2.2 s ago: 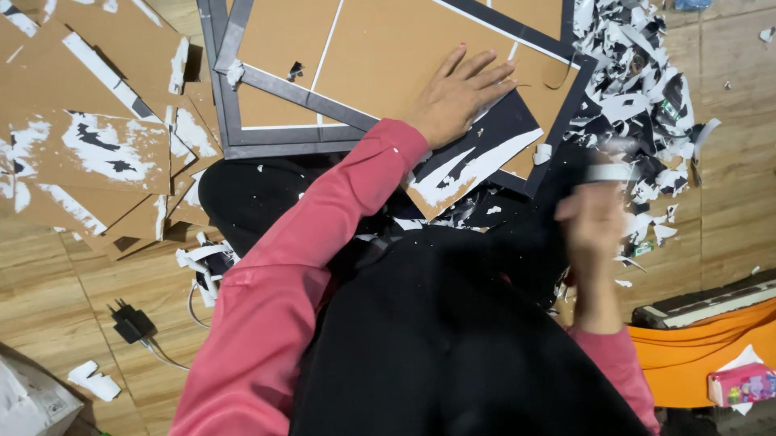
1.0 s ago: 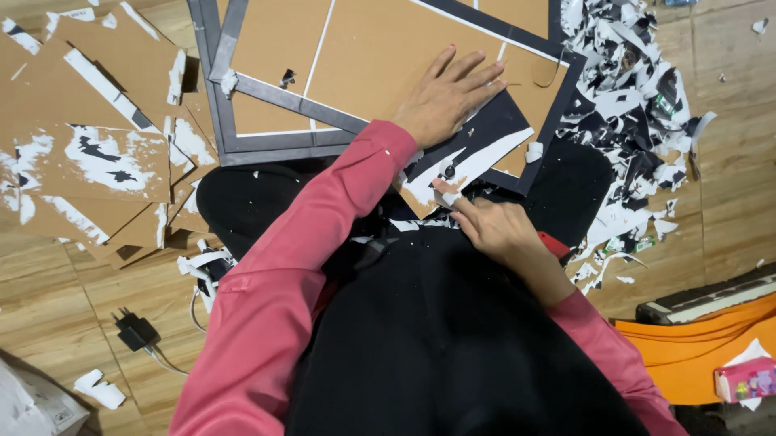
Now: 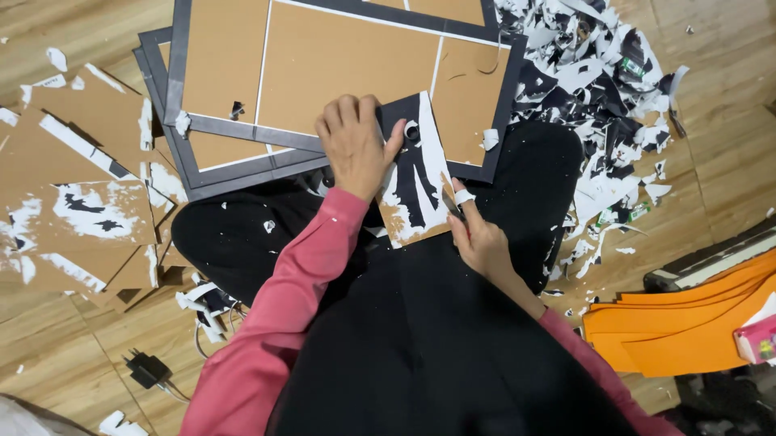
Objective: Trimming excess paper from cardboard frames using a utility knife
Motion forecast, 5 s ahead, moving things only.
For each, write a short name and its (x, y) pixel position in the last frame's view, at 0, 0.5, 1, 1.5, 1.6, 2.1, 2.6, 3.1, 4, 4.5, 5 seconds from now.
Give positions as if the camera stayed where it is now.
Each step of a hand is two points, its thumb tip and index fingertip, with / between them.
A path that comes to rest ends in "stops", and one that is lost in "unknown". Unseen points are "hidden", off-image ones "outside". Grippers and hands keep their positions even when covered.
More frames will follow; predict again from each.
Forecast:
red-handled utility knife: (461, 218) (463, 210) (463, 208) (463, 206) (462, 207) (460, 215) (457, 217) hidden hidden (451, 209) (442, 211)
left hand: (404, 125)/(374, 108) (407, 119)/(391, 102) (412, 122)/(399, 103) (414, 123)/(406, 103) (414, 125)/(406, 104) (425, 105)/(442, 111) stops
right hand: (452, 219)/(454, 182) (452, 208)/(452, 195) (511, 179)/(498, 183) (445, 201)/(450, 193) (504, 180)/(492, 158) (455, 221)/(442, 188) (451, 225)/(435, 191) (482, 175)/(482, 174) (461, 177)/(450, 162) (442, 216)/(422, 187) (439, 218)/(422, 188)

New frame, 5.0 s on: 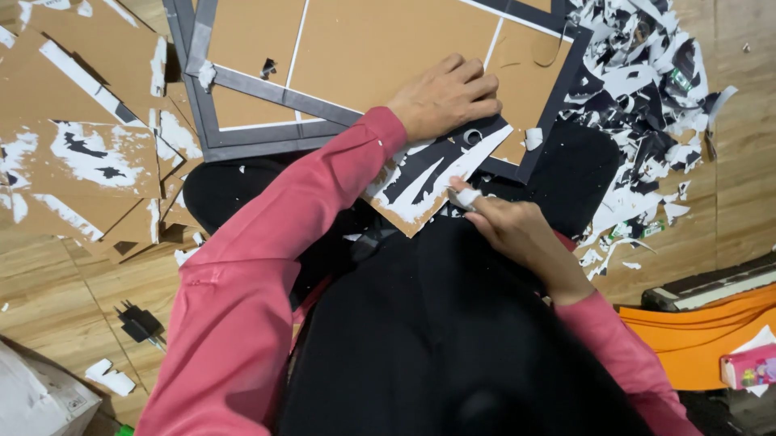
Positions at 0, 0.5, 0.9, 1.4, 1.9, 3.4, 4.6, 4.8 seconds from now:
small cardboard panel with torn black and white paper: (434, 170) (437, 172) (422, 193) (424, 219) (410, 238) (410, 255) (456, 128) (457, 127)
red-handled utility knife: (475, 210) (502, 195) (494, 210) (490, 223) (475, 226) (496, 182) (530, 181) (525, 179)
left hand: (479, 96)/(489, 102) (491, 121)/(493, 100) (455, 116)/(427, 111) (431, 153)/(401, 171) (387, 186)/(373, 200) (298, 177)/(384, 157) (496, 124)/(504, 75) (498, 122)/(506, 74)
right hand: (470, 216)/(458, 182) (500, 204)/(503, 163) (466, 200)/(475, 183) (466, 220)/(470, 227) (448, 226)/(448, 226) (461, 192)/(471, 190) (525, 184)/(525, 146) (525, 184)/(520, 149)

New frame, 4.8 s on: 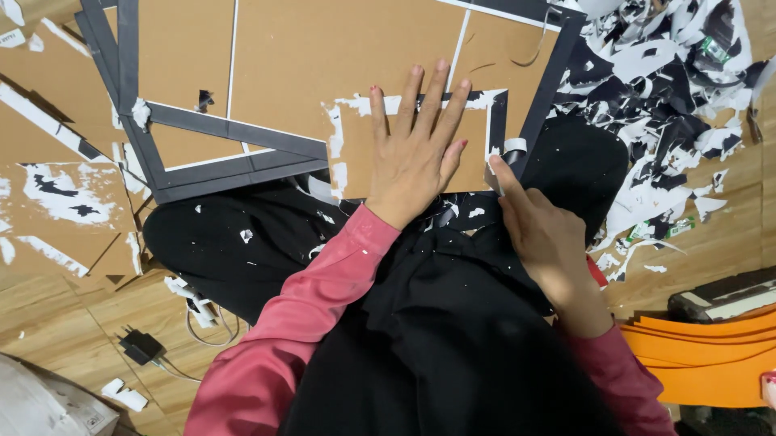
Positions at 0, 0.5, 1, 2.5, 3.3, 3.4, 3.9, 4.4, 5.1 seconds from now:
red-handled utility knife: (504, 196) (502, 195) (520, 206) (513, 216) (513, 211) (513, 211) (510, 206) (514, 210) hidden
right hand: (506, 202)/(496, 163) (505, 198)/(494, 162) (519, 216)/(517, 173) (512, 224)/(507, 184) (517, 215)/(503, 185) (544, 203)/(541, 172) (510, 216)/(504, 177) (512, 220)/(505, 182) (554, 208)/(548, 171)

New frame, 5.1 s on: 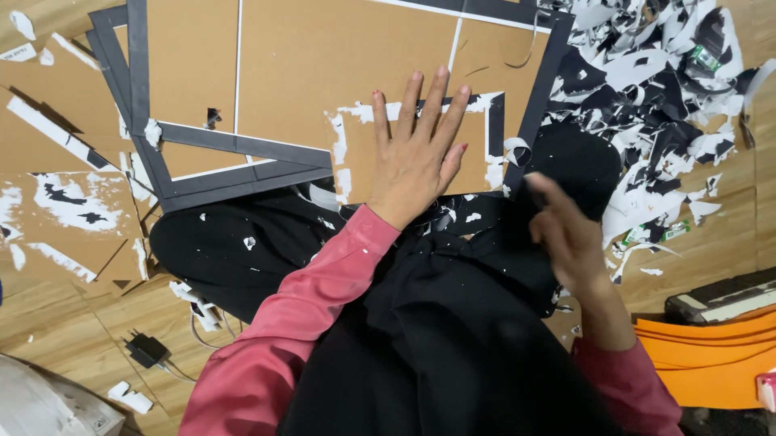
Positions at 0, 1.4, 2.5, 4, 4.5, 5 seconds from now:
small cardboard panel with torn black and white paper: (418, 148) (410, 152) (409, 153) (408, 232) stops
red-handled utility knife: hidden (493, 204) (499, 202) outside outside (395, 299)
right hand: (547, 214)/(541, 179) (495, 212)/(490, 176) (505, 203)/(498, 169) outside outside (389, 317)/(369, 264)

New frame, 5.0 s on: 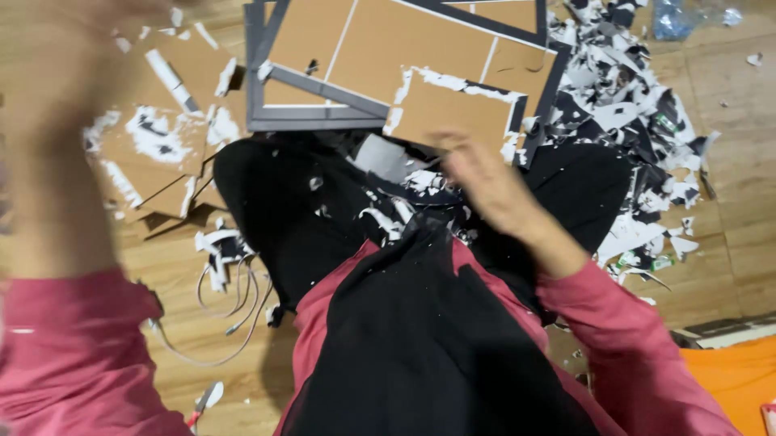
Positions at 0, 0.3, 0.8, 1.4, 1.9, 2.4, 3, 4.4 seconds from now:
small cardboard panel with torn black and white paper: (455, 115) (448, 97) (455, 86) (471, 81) (474, 87) (471, 90) (447, 103) (449, 141)
red-handled utility knife: (446, 155) (516, 143) (515, 142) (520, 147) (522, 149) (521, 145) (517, 134) (506, 178)
left hand: (260, 91)/(275, 65) (447, 125)/(450, 79) (484, 122)/(487, 75) (492, 120)/(495, 76) (493, 123)/(496, 77) (493, 124)/(495, 78) (481, 138)/(484, 90) (472, 139)/(461, 127)
right hand: (442, 160)/(429, 130) (517, 152)/(509, 125) (519, 151)/(509, 121) (517, 151)/(514, 118) (516, 151)/(516, 119) (517, 148)/(518, 115) (515, 139)/(512, 125) (500, 186)/(505, 149)

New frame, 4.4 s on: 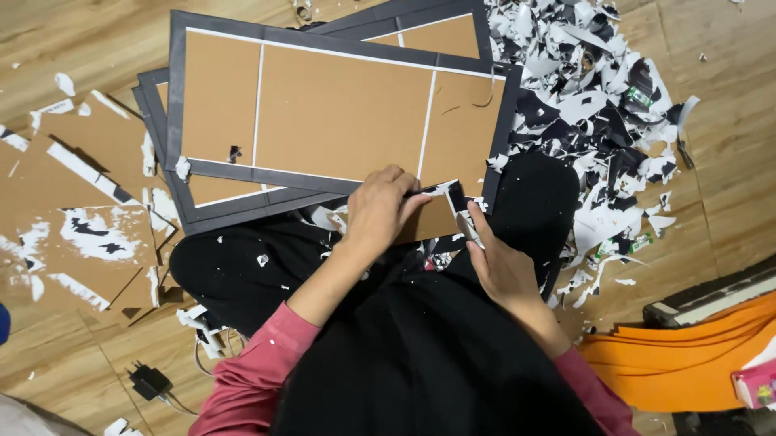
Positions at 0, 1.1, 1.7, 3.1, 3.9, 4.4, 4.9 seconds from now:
small cardboard panel with torn black and white paper: (406, 218) (417, 241) (415, 240) (383, 101) stops
red-handled utility knife: (474, 236) (479, 225) (478, 225) (401, 60) (400, 68) (398, 70) (394, 71)
left hand: (432, 202)/(418, 187) (433, 198)/(421, 202) (429, 197)/(418, 203) (319, 26)/outside (338, 34)/(341, 17) (344, 36)/(340, 18) (349, 29)/(336, 18)
right hand: (469, 246)/(469, 203) (478, 238)/(469, 204) (479, 231)/(467, 201) (407, 79)/(382, 53) (405, 92)/(384, 58) (402, 95)/(383, 58) (397, 100)/(382, 47)

